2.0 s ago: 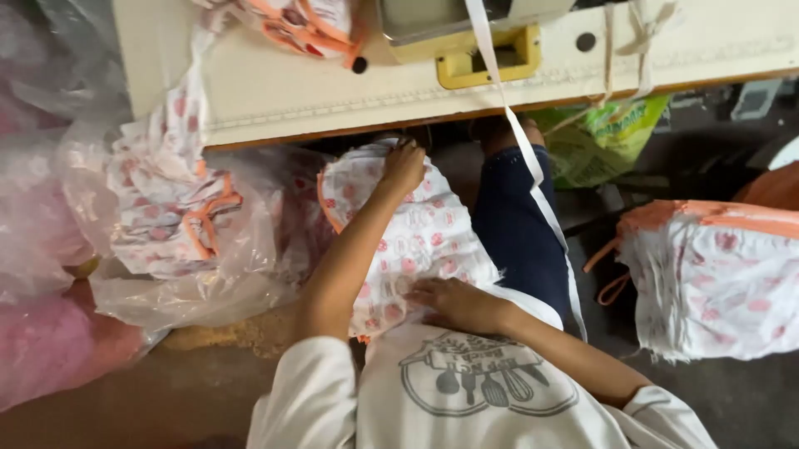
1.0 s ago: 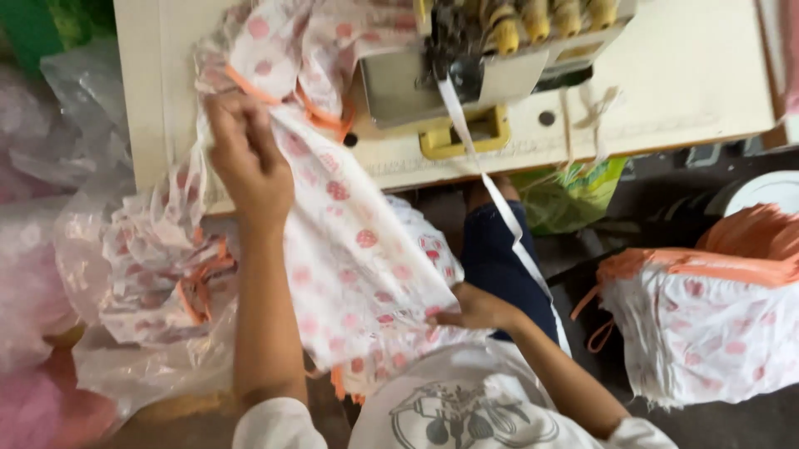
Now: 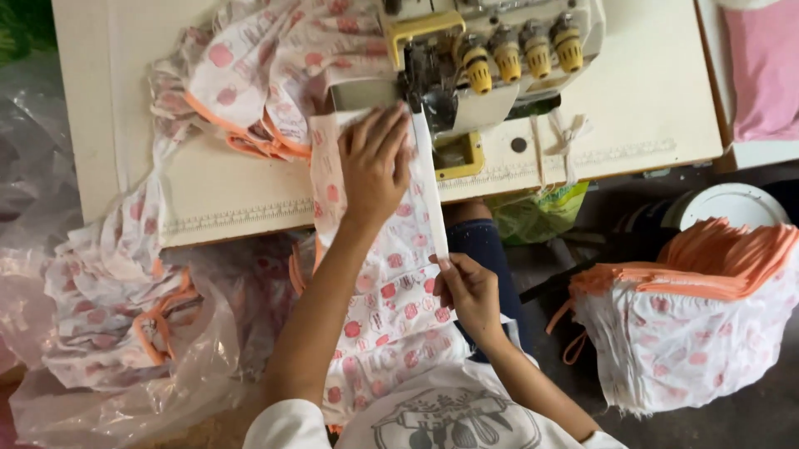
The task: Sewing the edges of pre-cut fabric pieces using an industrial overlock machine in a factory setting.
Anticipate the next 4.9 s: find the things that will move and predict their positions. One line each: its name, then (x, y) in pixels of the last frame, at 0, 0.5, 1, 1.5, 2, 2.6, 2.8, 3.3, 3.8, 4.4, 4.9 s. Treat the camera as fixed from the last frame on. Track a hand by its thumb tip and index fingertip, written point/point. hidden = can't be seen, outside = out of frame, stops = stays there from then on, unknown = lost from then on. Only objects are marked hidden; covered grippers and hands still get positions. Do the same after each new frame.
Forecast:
white elastic tape: (438, 231) (436, 241) (444, 239) (430, 177) (440, 174) (431, 222) (429, 196) (442, 224) (427, 150) (467, 227) (515, 226)
pink-printed fabric piece with orange trim: (387, 249) (377, 219) (374, 217) (348, 164) (354, 168) (344, 156) (352, 161) (356, 180) (325, 121) (278, 81) (300, 136)
left hand: (410, 138)/(411, 116) (339, 249)/(331, 249) (259, 256)/(258, 263) (206, 157)/(207, 168) (342, 243)/(324, 244) (320, 237)/(311, 254) (319, 246)/(318, 265) (270, 243)/(272, 257) (206, 144)/(214, 165) (204, 86)/(143, 62) (388, 245)/(387, 239)
right hand: (443, 261)/(430, 263) (444, 267)/(434, 265) (456, 290)/(445, 284) (436, 205)/(434, 184) (437, 187)/(450, 168) (439, 261)/(448, 239) (432, 227)/(430, 239) (451, 275)/(442, 261) (433, 166)/(426, 158) (509, 329)/(501, 323) (530, 345)/(551, 355)

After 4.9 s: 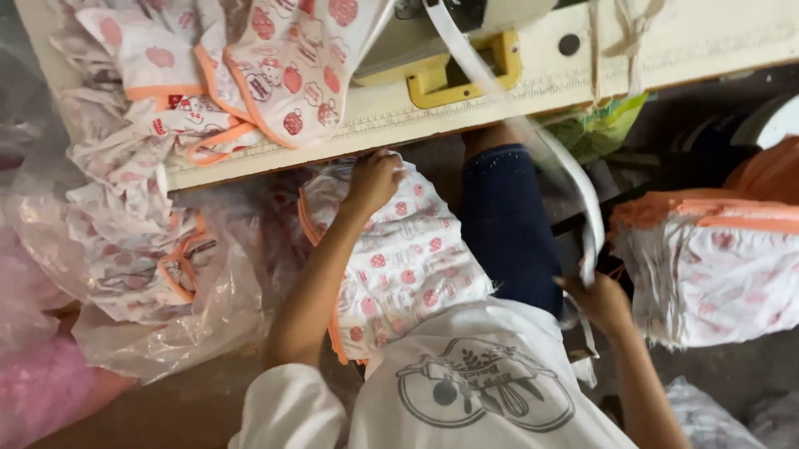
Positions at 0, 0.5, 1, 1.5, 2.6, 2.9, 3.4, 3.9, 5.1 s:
white elastic tape: (549, 150) (485, 135) (485, 135) (464, 144) (469, 184) (461, 137) (455, 107) (443, 107) (445, 79)
pink-printed fabric piece with orange trim: (399, 249) (411, 247) (363, 191) (391, 211) (369, 142) (352, 94) (335, 4) (338, 69) outside
left hand: (403, 176)/(402, 169) (408, 175)/(408, 170) (386, 21)/(381, 29) (428, 52)/(431, 17) (281, 214)/(280, 225) (232, 167)/(234, 178) (119, 51)/(108, 43) (320, 182)/(315, 196) (126, 28)/(145, 54)
right hand: (557, 281)/(580, 291) (444, 251)/(452, 195) (462, 221)/(462, 200) (473, 190)/(464, 199) (476, 242)/(467, 236) (469, 185)/(461, 163) (457, 145)/(450, 130) (440, 142)/(438, 158) (450, 118)/(446, 115)

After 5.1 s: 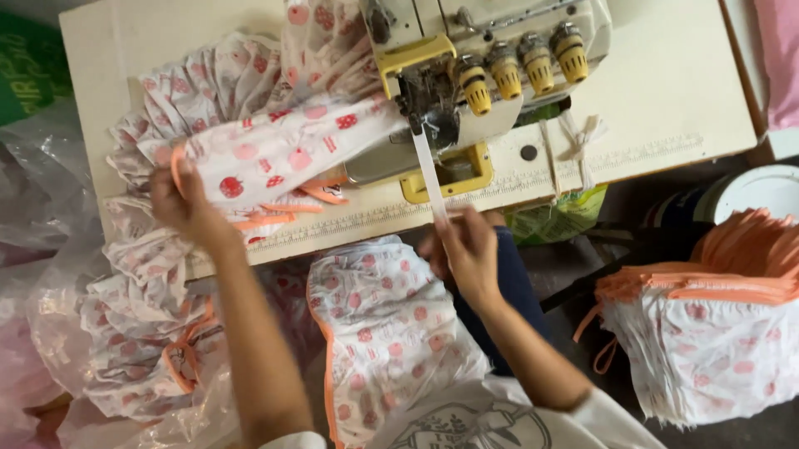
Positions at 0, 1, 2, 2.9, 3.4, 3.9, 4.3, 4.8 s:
white elastic tape: (432, 187) (487, 240) (487, 240) (487, 240) (451, 169) (458, 269) (451, 263) (451, 251)
pink-printed fabric piece with orange trim: (287, 143) (264, 189) stops
pink-printed fabric piece with orange trim: (393, 331) (394, 334) (395, 337) (379, 267) (386, 303) (395, 249) (380, 254) (357, 230)
left hand: (184, 160)/(193, 176) (396, 258)/(394, 257) (402, 254)/(398, 254) (374, 138)/(374, 146) (407, 180)/(411, 159) (346, 240)/(342, 231) (317, 299)/(313, 313) (252, 265)/(254, 271)
right hand: (438, 218)/(435, 214) (568, 311)/(577, 297) (442, 296)/(436, 284) (441, 358)/(444, 344) (479, 182)/(470, 213) (476, 342)/(468, 344) (467, 317)/(461, 323) (457, 291)/(448, 286)

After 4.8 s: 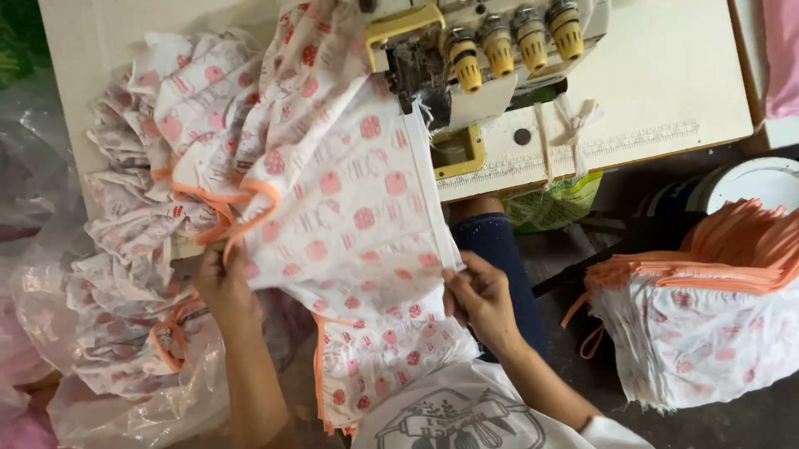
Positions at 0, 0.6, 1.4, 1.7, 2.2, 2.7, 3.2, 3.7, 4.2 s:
white elastic tape: (441, 231) (430, 186) (418, 157) (430, 212) (430, 221) (436, 207) (413, 139) (448, 204) (468, 248)
pink-printed fabric piece with orange trim: (343, 206) (322, 154) (319, 154) (318, 158) (330, 176) (334, 189) (280, 131) (245, 104) (240, 162)
pink-printed fabric piece with orange trim: hidden hidden hidden hidden hidden (355, 334) (355, 334) (355, 334) (385, 320)
left hand: (238, 242)/(241, 248) (172, 121)/(176, 109) (312, 242)/(305, 245) (310, 243)/(304, 254) (310, 266)/(304, 285) (249, 254)/(255, 268) (179, 147)/(183, 167) (179, 123)/(85, 112) (393, 250)/(391, 240)
right hand: (446, 271)/(437, 266) (436, 220)/(427, 230) (419, 182)/(414, 181) (442, 262)/(449, 281) (434, 260)/(436, 274) (442, 256)/(435, 239) (412, 157)/(413, 152) (465, 258)/(460, 214) (580, 373)/(557, 337)

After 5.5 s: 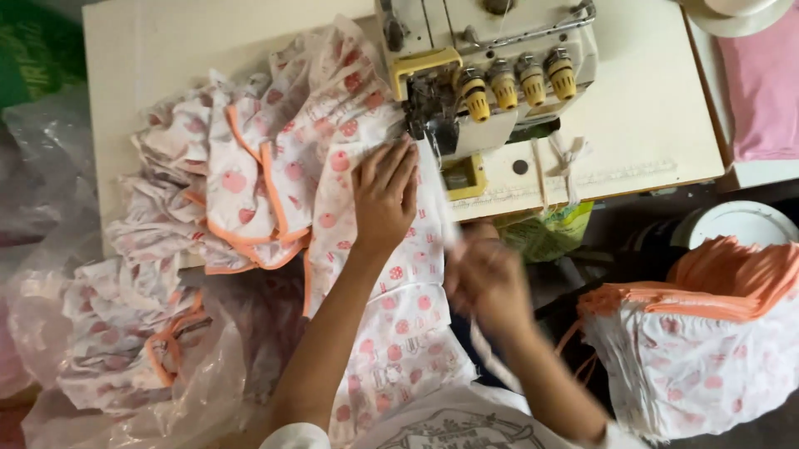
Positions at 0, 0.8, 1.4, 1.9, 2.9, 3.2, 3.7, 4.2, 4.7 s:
white elastic tape: (448, 231) (446, 267) (441, 214) (448, 231) (446, 223) (437, 177) (448, 225) (459, 259) (488, 238)
pink-printed fabric piece with orange trim: (393, 274) (388, 238) (428, 180) (361, 161) (358, 179) (403, 114) (342, 111) (281, 97) (281, 97)
left hand: (416, 169)/(418, 149) (313, 300)/(296, 325) (240, 217)/(234, 235) (167, 232)/(159, 201) (271, 266)/(270, 282) (235, 204)/(230, 225) (267, 135)/(242, 137) (395, 258)/(395, 250) (388, 270)/(398, 254)
right hand: (456, 253)/(446, 272) (454, 327)/(463, 348) (450, 252)/(443, 237) (463, 279)/(452, 268) (454, 269)/(446, 259) (443, 203)/(436, 197) (463, 287)/(456, 288) (521, 302)/(501, 312) (432, 346)/(432, 290)

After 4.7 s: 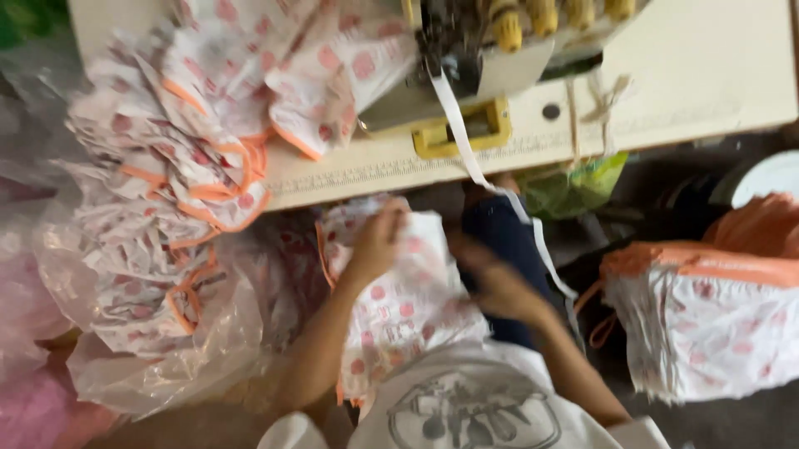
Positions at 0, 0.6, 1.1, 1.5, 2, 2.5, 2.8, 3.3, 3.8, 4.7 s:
white elastic tape: (506, 193) (474, 160) (455, 192) (455, 219) (463, 216) (454, 150) (446, 129) (452, 161) (458, 198) (454, 159)
pink-printed fabric piece with orange trim: (406, 274) (384, 233) (401, 241) (388, 196) (380, 188) (361, 148) (338, 128) (353, 130) (366, 166) (305, 61)
left hand: (397, 228)/(408, 211) (400, 92)/(405, 86) (430, 115)/(434, 88) (342, 231)/(304, 217) (297, 259)/(292, 277) (244, 177)/(238, 183) (189, 118)/(191, 113) (361, 226)/(340, 226) (288, 246)/(290, 259) (236, 78)/(223, 91)
right hand: (442, 307)/(444, 250) (468, 178)/(490, 140) (463, 243)/(448, 243) (462, 282)/(462, 247) (471, 282)/(468, 286) (458, 194)/(454, 178) (451, 157)/(452, 135) (453, 208)/(463, 183) (470, 256)/(455, 249) (459, 228)/(452, 224)

